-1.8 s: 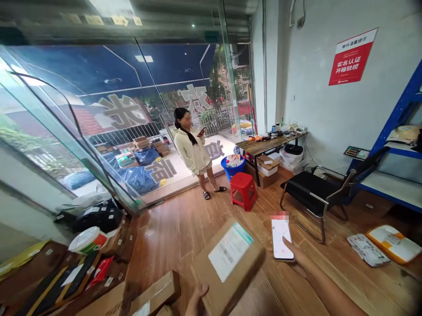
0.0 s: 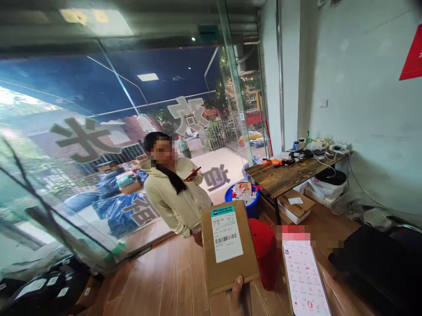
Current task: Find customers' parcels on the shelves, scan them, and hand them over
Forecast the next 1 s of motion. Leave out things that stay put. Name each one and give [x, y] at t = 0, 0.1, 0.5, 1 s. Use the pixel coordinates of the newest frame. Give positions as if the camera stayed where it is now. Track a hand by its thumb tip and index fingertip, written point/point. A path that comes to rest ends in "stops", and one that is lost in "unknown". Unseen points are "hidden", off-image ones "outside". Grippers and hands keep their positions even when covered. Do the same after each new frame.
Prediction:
brown cardboard parcel with white and teal label: [228, 246] [228, 226] [234, 205] [236, 198]
smartphone with lit screen: hidden [288, 252] [268, 214] [274, 200]
left hand: [235, 274]/[233, 259] [235, 250]/[234, 240] [238, 217]/[232, 214] [244, 208]/[239, 206]

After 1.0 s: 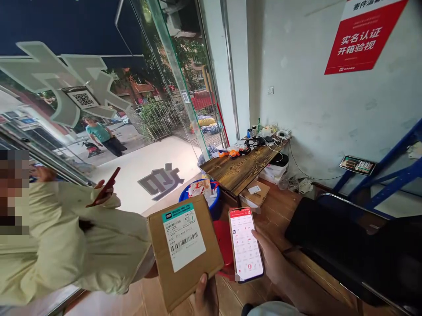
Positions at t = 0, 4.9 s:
brown cardboard parcel with white and teal label: [185, 249] [174, 263]
smartphone with lit screen: [245, 244] [227, 257]
left hand: [200, 271]/[192, 258] [180, 284]/[185, 272]
right hand: [249, 231]/[241, 223] [231, 242]/[219, 240]

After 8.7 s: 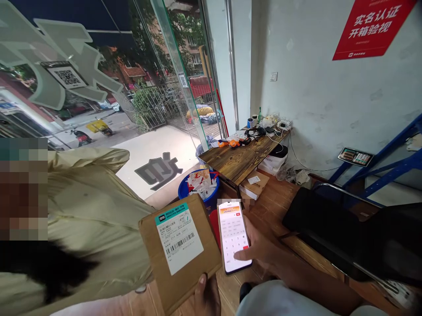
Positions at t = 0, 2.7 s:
smartphone with lit screen: [234, 236] [242, 231]
right hand: [236, 258]/[230, 220] [246, 229]/[239, 209]

